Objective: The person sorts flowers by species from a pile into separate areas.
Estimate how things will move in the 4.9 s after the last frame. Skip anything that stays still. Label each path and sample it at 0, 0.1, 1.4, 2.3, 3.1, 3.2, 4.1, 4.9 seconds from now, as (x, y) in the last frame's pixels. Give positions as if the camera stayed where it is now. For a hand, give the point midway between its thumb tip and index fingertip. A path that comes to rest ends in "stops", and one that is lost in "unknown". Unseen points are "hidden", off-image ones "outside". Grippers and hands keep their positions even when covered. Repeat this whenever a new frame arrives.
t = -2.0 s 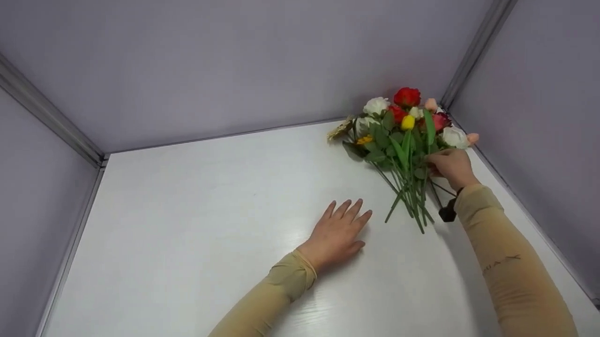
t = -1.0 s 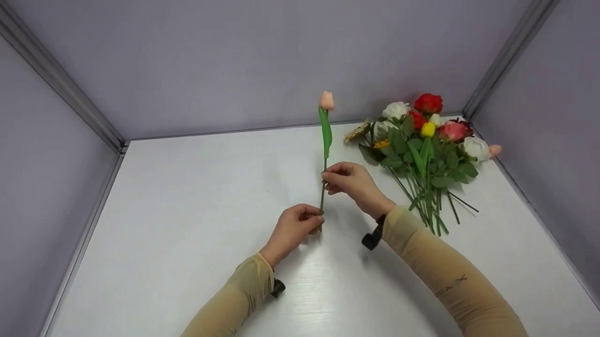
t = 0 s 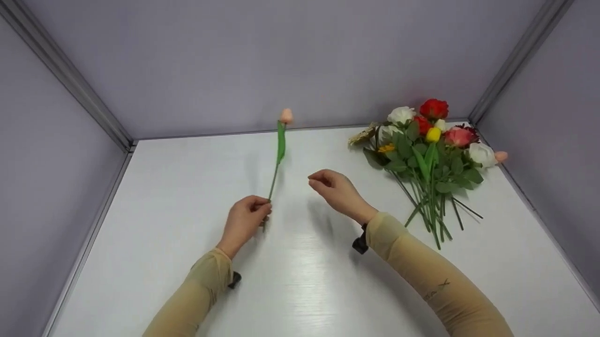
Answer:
pink tulip: (277, 167) (252, 167) (161, 188) stops
yellow tulip: (427, 180) (427, 180) (427, 180) (427, 180) (427, 180) (427, 180) (366, 169) (325, 180)
left hand: (271, 203) (247, 200) (158, 211) (333, 222) (400, 245) (401, 245) (352, 216) (326, 212)
right hand: (309, 180) (304, 183) (299, 197) (430, 177) (424, 186) (425, 186) (363, 169) (322, 176)

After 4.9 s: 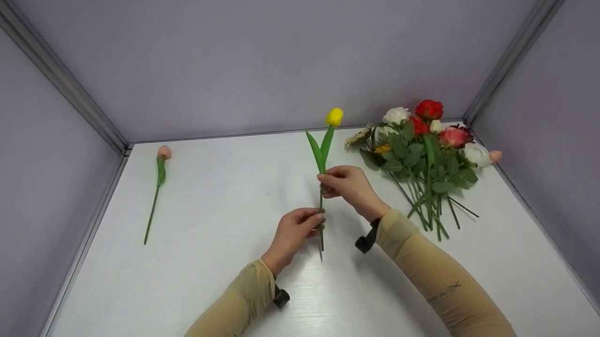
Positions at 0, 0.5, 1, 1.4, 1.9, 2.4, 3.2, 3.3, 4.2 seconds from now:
yellow tulip: (322, 181) (273, 176) (177, 187) (166, 193) stops
left hand: (323, 213) (266, 207) (174, 207) (162, 211) (163, 212) (215, 193) (372, 228) (383, 227) (388, 224)
right hand: (319, 177) (303, 185) (272, 204) (263, 215) (274, 213) (333, 181) (436, 165) (434, 168) (423, 161)

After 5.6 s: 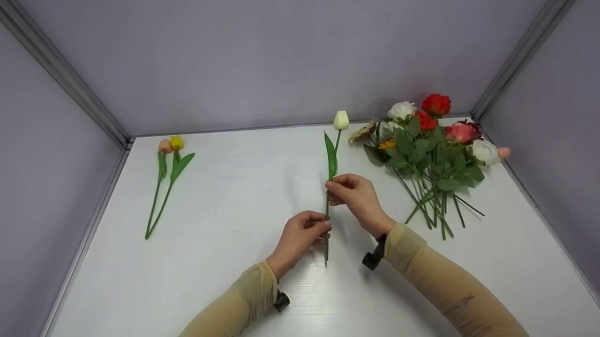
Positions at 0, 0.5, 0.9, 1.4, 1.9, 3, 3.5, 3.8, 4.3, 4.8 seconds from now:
white tulip: (329, 185) (240, 174) (139, 188) (147, 193) (152, 193) stops
white rose: (413, 157) (413, 157) (413, 157) (413, 157) (413, 157) (413, 157) (413, 157) (415, 161) (418, 159) (384, 153)
left hand: (329, 220) (237, 202) (149, 204) (150, 207) (152, 207) (322, 219) (394, 243) (396, 244) (383, 235) (356, 215)
right hand: (327, 182) (293, 195) (276, 209) (276, 215) (294, 206) (421, 162) (414, 167) (415, 170) (416, 165) (380, 160)

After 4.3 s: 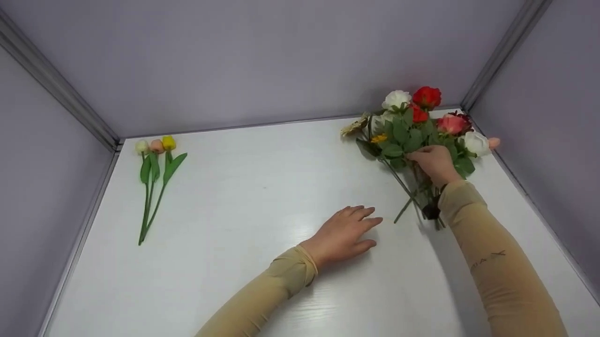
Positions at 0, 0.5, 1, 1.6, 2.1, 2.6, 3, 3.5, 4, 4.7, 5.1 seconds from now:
white rose: (410, 152) (376, 147) (320, 167) (306, 172) (224, 175) (218, 180) stops
left hand: (377, 228) (350, 209) (325, 215) (307, 217) (231, 211) (219, 210) (220, 209) (276, 201) (364, 231) (392, 229) (382, 222)
right hand: (408, 158) (373, 154) (320, 170) (306, 177) (285, 192) (283, 198) (301, 190) (361, 163) (407, 157) (413, 165) (406, 158)

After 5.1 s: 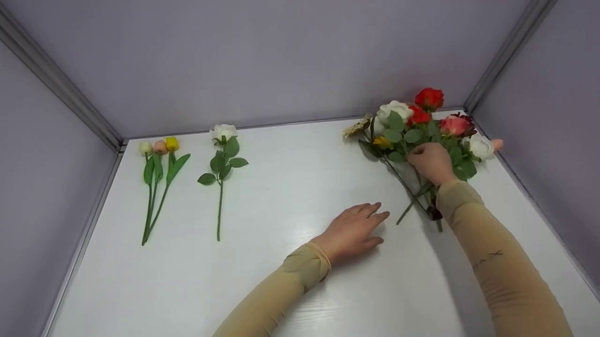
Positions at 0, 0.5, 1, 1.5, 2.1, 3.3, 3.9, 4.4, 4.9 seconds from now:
large white rose: (412, 160) (372, 158) (332, 172) (324, 175) (274, 169) (227, 178) stops
left hand: (384, 224) (356, 211) (333, 216) (325, 217) (270, 205) (230, 189) (330, 214) (381, 239) (376, 242)
right hand: (408, 159) (369, 152) (331, 163) (323, 169) (298, 179) (296, 184) (389, 155) (442, 165) (444, 166)

